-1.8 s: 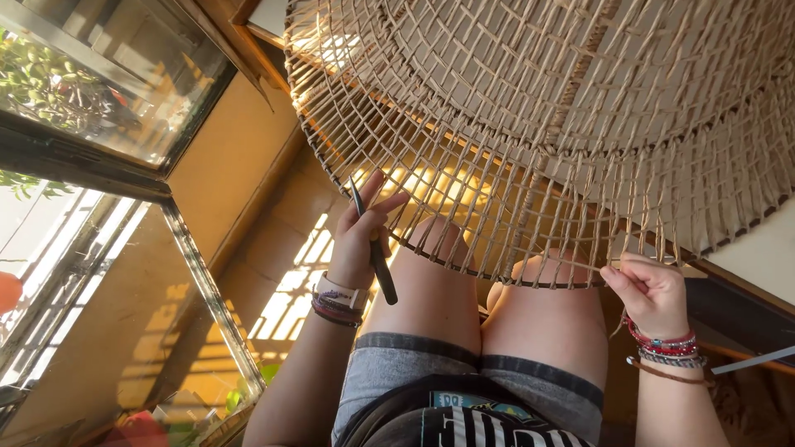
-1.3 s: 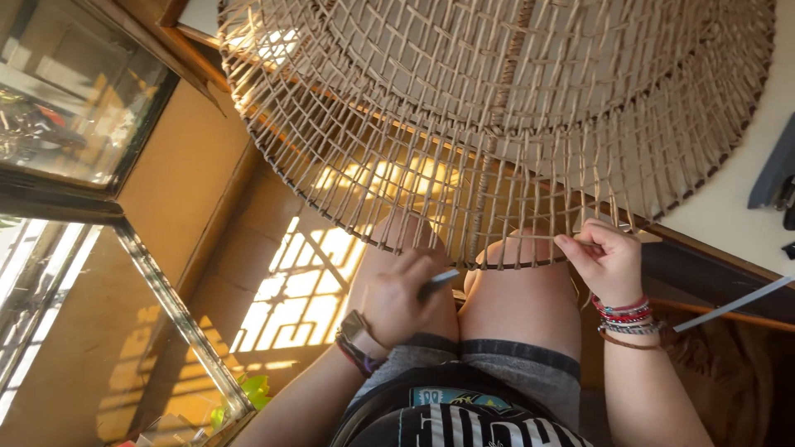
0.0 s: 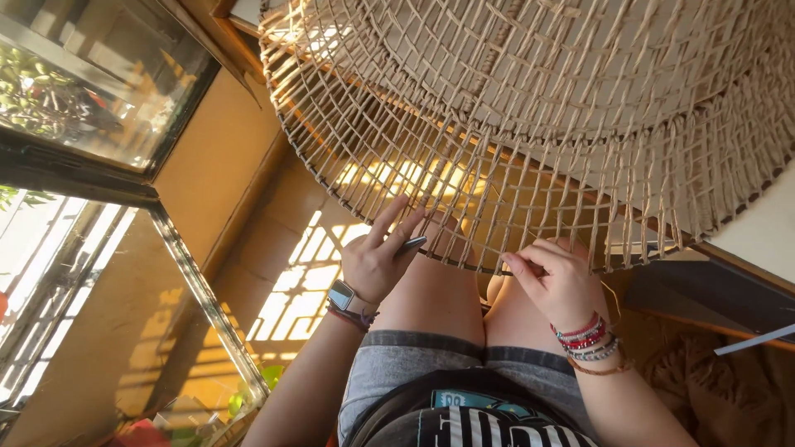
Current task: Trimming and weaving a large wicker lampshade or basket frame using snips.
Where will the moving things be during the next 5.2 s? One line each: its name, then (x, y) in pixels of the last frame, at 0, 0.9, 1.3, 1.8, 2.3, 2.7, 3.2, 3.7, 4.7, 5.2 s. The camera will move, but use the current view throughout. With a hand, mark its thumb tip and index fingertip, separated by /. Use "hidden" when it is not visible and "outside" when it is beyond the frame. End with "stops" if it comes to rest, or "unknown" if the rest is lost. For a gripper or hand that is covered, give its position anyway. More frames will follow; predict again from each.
large woven wicker lampshade: (528, 93) (531, 95) (544, 93) (550, 83) (551, 84) (551, 84) (551, 84) (551, 84) (551, 84) (527, 96)
yellow and black needle-nose pliers: (409, 247) (417, 252) (427, 263) (408, 224) (367, 239) (369, 229) (479, 298) (465, 287) (476, 296) (498, 305)
long thin wicker strand: (497, 255) (493, 260) (568, 265) (628, 294) (555, 276) (539, 263) (276, 185) (508, 277) (435, 250) (440, 257)
left hand: (419, 234)/(424, 211) (421, 238)/(432, 222) (430, 253)/(438, 232) (419, 220)/(397, 234) (369, 229)/(377, 226) (366, 231)/(369, 223) (481, 297)/(509, 270) (479, 282)/(475, 286) (408, 219)/(418, 219) (438, 239)/(435, 247)
right hand: (504, 254)/(514, 270) (513, 270)/(518, 284) (601, 279)/(599, 283) (668, 323)/(664, 317) (588, 314)/(588, 300) (582, 297)/(586, 285) (516, 298)/(519, 284) (529, 293)/(525, 276) (481, 337)/(458, 308) (508, 346)/(479, 329)

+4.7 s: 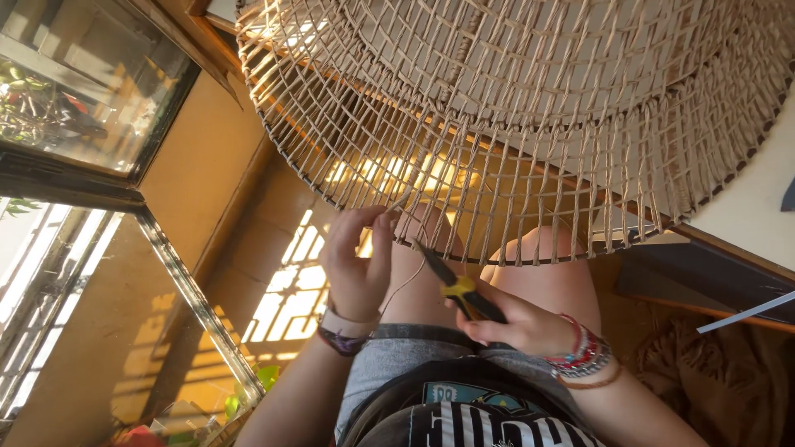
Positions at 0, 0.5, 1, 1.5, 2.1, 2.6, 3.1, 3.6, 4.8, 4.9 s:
yellow and black needle-nose pliers: (460, 287) (484, 295) (553, 313) (510, 296) (565, 294) (550, 302) (585, 279) (611, 291) (543, 291) (549, 317)
long thin wicker strand: (416, 242) (424, 249) (486, 258) (458, 238) (500, 251) (505, 255) (532, 244) (537, 250) (305, 219) (307, 217)
left hand: (388, 213)/(398, 212) (421, 232)/(419, 240) (440, 244)/(447, 231) (478, 241)/(458, 247) (477, 260)/(444, 232) (508, 253)/(490, 259) (506, 271)/(483, 250) (495, 276)/(476, 271) (458, 259)/(418, 234) (460, 255)/(438, 225)
right hand: (466, 327)/(443, 299) (494, 335)/(466, 319) (565, 341)/(563, 336) (527, 335)/(496, 322) (555, 323)/(570, 313) (559, 330)/(531, 322) (592, 302)/(593, 296) (612, 319)/(601, 307) (533, 319)/(541, 299) (546, 352)/(547, 318)

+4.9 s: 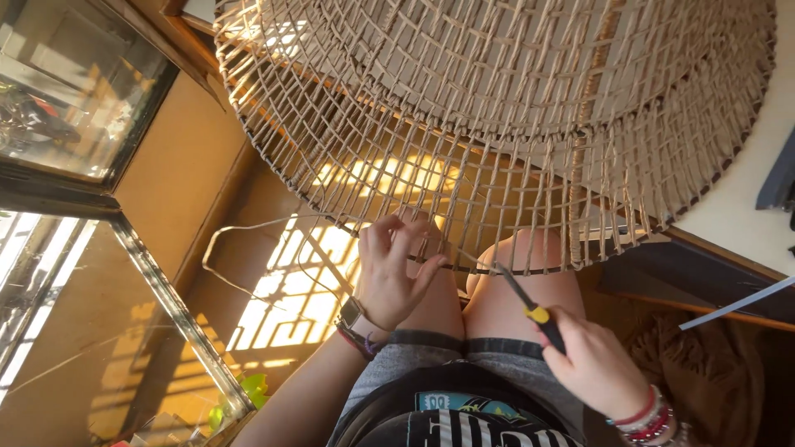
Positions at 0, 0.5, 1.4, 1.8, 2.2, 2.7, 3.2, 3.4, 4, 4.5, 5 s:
yellow and black needle-nose pliers: (539, 315) (500, 293) (500, 292) (559, 297) (546, 309) (532, 295) (587, 292) (647, 292) (413, 262) (422, 262) (422, 262)
long thin wicker strand: (292, 220) (295, 218) (296, 218) (296, 217) (307, 219) (302, 217) (512, 254) (534, 246) (522, 275) (552, 248) (572, 253)
left hand: (449, 256)/(426, 226) (463, 247)/(446, 256) (465, 244)/(447, 248) (472, 267)/(438, 243) (494, 260)/(485, 262) (496, 261)/(480, 266) (482, 279)/(460, 278) (472, 273)/(464, 279) (425, 265)/(414, 272) (436, 264)/(415, 263) (437, 266)/(416, 265)
right hand: (536, 351)/(537, 317) (515, 329)/(485, 317) (520, 329)/(484, 316) (570, 319)/(565, 310) (558, 339)/(529, 325) (555, 334)/(519, 309) (591, 313)/(589, 300) (650, 328)/(642, 315) (516, 311)/(508, 280) (632, 263)/(655, 273) (655, 260)/(674, 274)

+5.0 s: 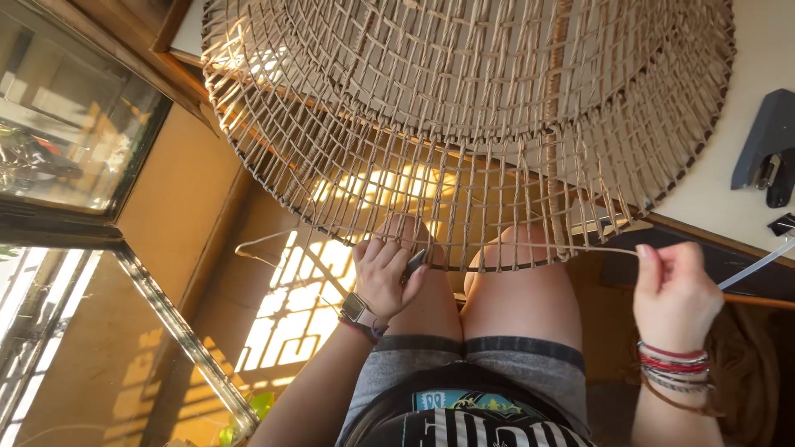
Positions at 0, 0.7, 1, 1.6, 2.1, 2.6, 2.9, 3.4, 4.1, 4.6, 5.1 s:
yellow and black needle-nose pliers: (412, 264) (411, 263) (413, 262) (411, 262) (411, 258) (409, 259) (411, 259) (410, 260) (410, 261) (399, 278) (401, 278)
long thin wicker strand: (559, 246) (508, 238) (496, 243) (546, 242) (522, 247) (489, 245) (518, 244) (480, 245) (524, 246) (526, 242) (528, 241)
left hand: (426, 268)/(407, 269) (423, 266)/(404, 268) (423, 268)/(407, 265) (423, 262)/(404, 267) (422, 259)/(403, 265) (422, 258)/(400, 264) (422, 258)/(403, 265) (422, 261)/(404, 261) (422, 258)/(407, 259) (412, 280)/(401, 272) (412, 279)/(403, 270)
right hand: (639, 247)/(658, 259) (538, 230)/(548, 220) (522, 252)/(538, 248) (628, 247)/(635, 263) (560, 249)/(588, 240) (504, 249)/(522, 257) (556, 246)/(579, 237) (494, 255)/(506, 251) (556, 253)/(574, 261) (555, 238)/(578, 259) (560, 234)/(584, 259)

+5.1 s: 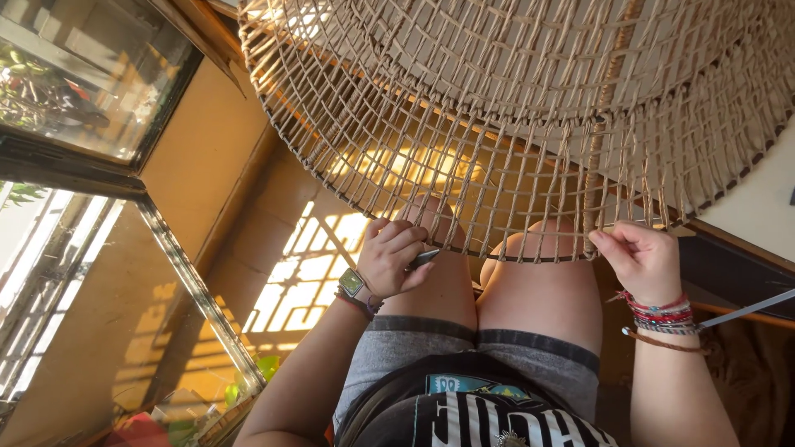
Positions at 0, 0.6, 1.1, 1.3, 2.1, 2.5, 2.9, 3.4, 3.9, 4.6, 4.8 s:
yellow and black needle-nose pliers: (422, 258) (398, 247) (314, 173) (309, 183) (348, 222) (372, 239) (402, 226) (378, 235) (453, 260) (454, 275) (525, 274)
long thin wicker strand: (559, 235) (573, 235) (497, 256) (494, 248) (578, 262) (535, 254) (414, 284) (411, 288) (440, 238) (421, 225) (419, 258)
left hand: (434, 261)/(425, 250) (373, 214)/(407, 214) (288, 138)/(320, 164) (286, 157)/(309, 157) (358, 215)/(351, 225) (384, 241)/(384, 229) (409, 227)/(402, 228) (384, 243)/(384, 227) (475, 273)/(464, 259) (432, 214)/(438, 187) (397, 211)/(404, 206)
right hand: (594, 232)/(616, 260) (607, 243)/(624, 242) (514, 270)/(518, 258) (514, 278)/(518, 251) (611, 281)/(606, 271) (565, 272)/(558, 258) (550, 259)/(545, 253) (565, 258)/(562, 253) (501, 263)/(498, 266) (457, 309)/(436, 278) (522, 321)/(505, 310)

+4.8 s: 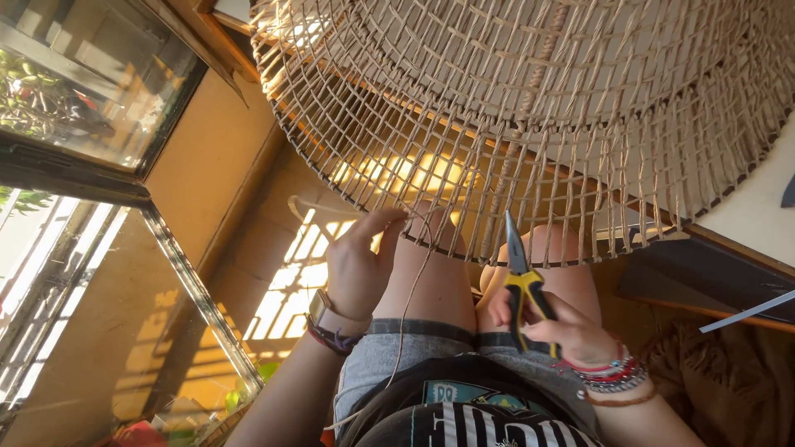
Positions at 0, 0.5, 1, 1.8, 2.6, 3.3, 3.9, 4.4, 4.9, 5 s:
large woven wicker lampshade: (527, 84) (527, 84) (512, 75) (531, 87) (515, 76) (519, 88) (516, 86) (525, 83) stops
yellow and black needle-nose pliers: (523, 283) (480, 293) (556, 312) (559, 302) (559, 317) (487, 291) (497, 288) (519, 303) (495, 284) (498, 282)
long thin wicker strand: (420, 267) (423, 259) (486, 256) (500, 266) (476, 255) (321, 204) (313, 213) (325, 214) (331, 213) (332, 212)
left hand: (398, 222)/(405, 217) (424, 231)/(425, 231) (501, 264)/(497, 264) (470, 268)/(444, 253) (388, 224)/(414, 236) (412, 224)/(412, 224) (435, 246)/(413, 214) (453, 246)/(451, 247) (453, 245)/(443, 246) (465, 257)/(446, 232)
right hand: (521, 329)/(504, 318) (497, 339)/(461, 318) (563, 346)/(552, 332) (566, 335)/(574, 315) (567, 342)/(570, 319) (499, 326)/(472, 318) (512, 308)/(510, 290) (531, 335)/(503, 328) (515, 325)/(486, 319) (515, 320)/(497, 314)

